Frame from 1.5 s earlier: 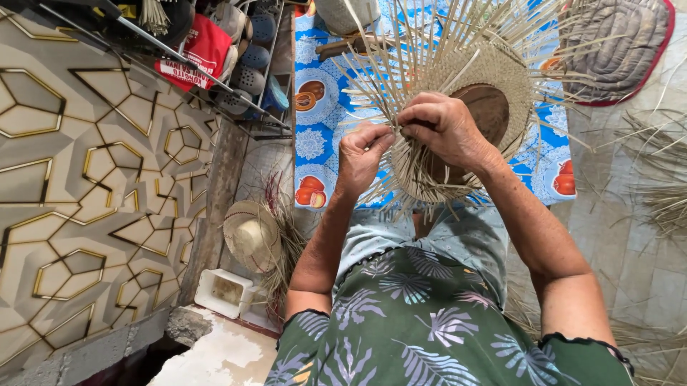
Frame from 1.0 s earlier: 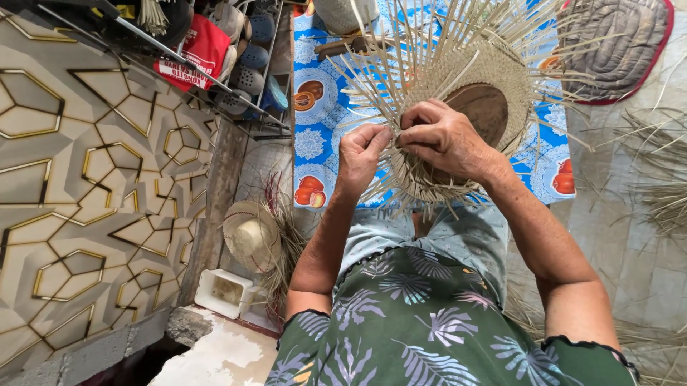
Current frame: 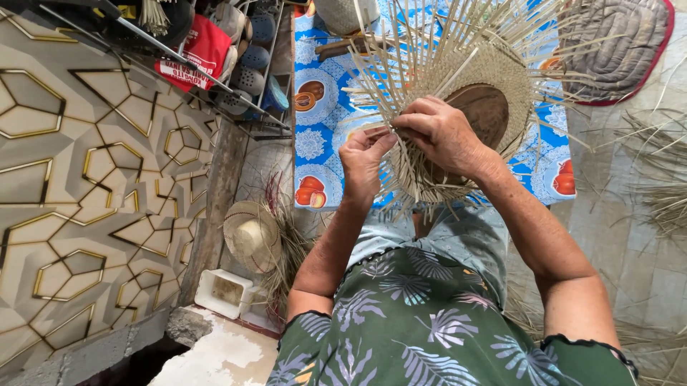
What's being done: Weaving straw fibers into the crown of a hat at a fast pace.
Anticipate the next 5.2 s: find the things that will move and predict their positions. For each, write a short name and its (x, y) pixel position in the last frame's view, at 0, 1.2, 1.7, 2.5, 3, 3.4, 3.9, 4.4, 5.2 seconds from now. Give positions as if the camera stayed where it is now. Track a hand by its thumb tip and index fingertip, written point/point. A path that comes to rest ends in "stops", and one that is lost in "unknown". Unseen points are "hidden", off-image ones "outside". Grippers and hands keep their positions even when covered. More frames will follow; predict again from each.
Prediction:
left hand: (398, 132)/(389, 125) (394, 136)/(388, 126) (389, 137)/(386, 131) (393, 138)/(390, 130) (393, 137)/(389, 130) (392, 137)/(387, 131) (396, 135)/(394, 129) (393, 138)/(389, 129) (375, 132)/(377, 123)
right hand: (399, 130)/(396, 126) (397, 146)/(401, 136) (396, 139)/(399, 131) (399, 132)/(399, 128) (399, 130)/(398, 126) (396, 134)/(398, 125) (390, 125)/(399, 122) (397, 147)/(402, 134) (401, 148)/(404, 118)

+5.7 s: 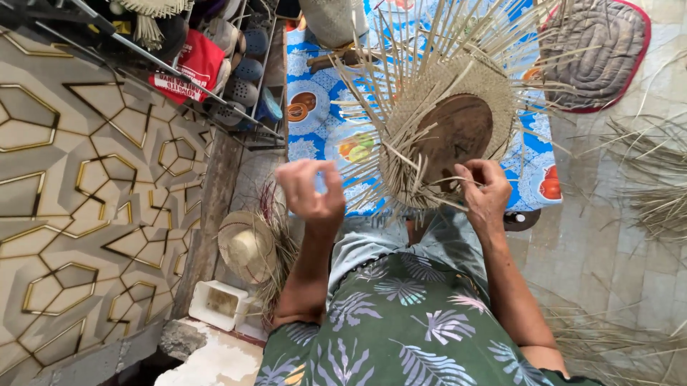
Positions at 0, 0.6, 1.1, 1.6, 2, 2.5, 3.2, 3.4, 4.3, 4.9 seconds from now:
partly woven straw hat on a wooden form: (451, 124) (446, 127) (449, 126) (445, 142) (442, 143) (438, 143) (435, 149) (436, 147) stops
left hand: (327, 167)/(329, 166) (390, 145)/(382, 153) (395, 161)/(386, 166) (391, 189)/(380, 192) (389, 185)/(380, 187) (382, 187)/(379, 191) (376, 197)/(377, 189) (380, 193)/(375, 187) (379, 192)/(374, 190) (388, 236)/(381, 235)
right hand: (456, 166)/(463, 168) (455, 134)/(463, 158) (460, 133)/(463, 153) (460, 155)/(460, 178) (446, 158)/(458, 172) (401, 210)/(392, 205) (381, 197)/(379, 183) (382, 196)/(380, 182) (376, 183)/(376, 184) (370, 182)/(372, 177)

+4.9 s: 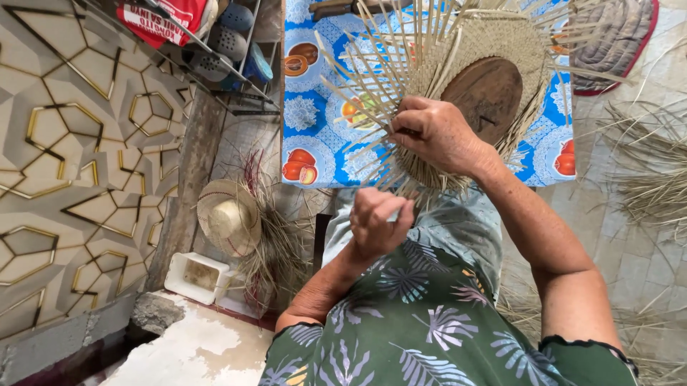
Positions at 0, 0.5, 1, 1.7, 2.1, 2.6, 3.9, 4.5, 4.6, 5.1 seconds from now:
left hand: (411, 201)/(405, 199) (383, 139)/(392, 147) (394, 149)/(393, 145) (396, 147)/(399, 147) (399, 144)/(397, 148) (401, 144)/(396, 152) (404, 151)/(399, 145) stops
right hand: (390, 139)/(394, 133) (404, 150)/(408, 139) (406, 137)/(403, 137) (402, 149)/(411, 140) (405, 149)/(416, 138) (404, 130)/(403, 134) (406, 137)/(414, 132) (405, 143)/(409, 142) stops

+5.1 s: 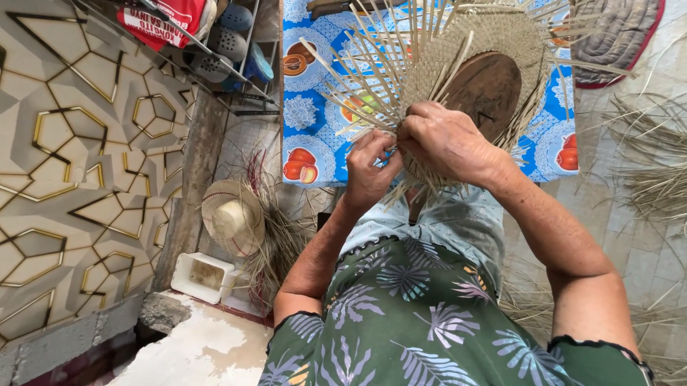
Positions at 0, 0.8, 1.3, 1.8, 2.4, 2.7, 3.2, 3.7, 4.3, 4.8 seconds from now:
left hand: (399, 147)/(398, 145) (395, 144)/(396, 152) (399, 144)/(398, 152) (397, 143)/(393, 153) (394, 140)/(389, 157) (394, 141)/(392, 145) (392, 141)/(398, 148) (395, 138)/(396, 142) (388, 136)/(389, 133) (397, 144)/(392, 132)
right hand: (404, 143)/(411, 139) (405, 140)/(418, 133) (405, 137)/(419, 130) (408, 138)/(409, 142) (382, 129)/(387, 128) (401, 131)/(403, 131) (390, 139)/(391, 131) (411, 153)/(415, 156) stops

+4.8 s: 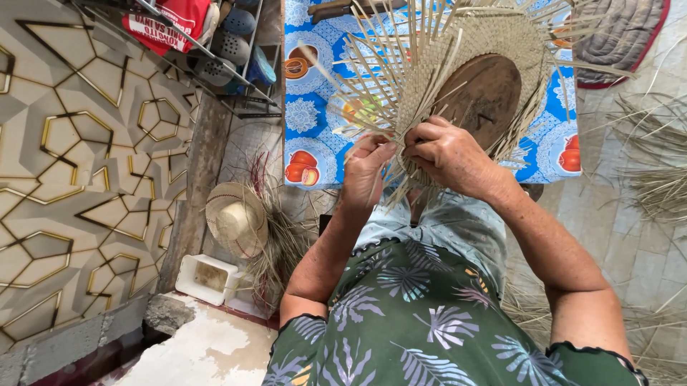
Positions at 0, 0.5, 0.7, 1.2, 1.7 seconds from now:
right hand: (406, 155)/(412, 157) (403, 148)/(398, 138) (405, 151)/(403, 139) (406, 152)/(405, 137) (400, 148)/(391, 140)

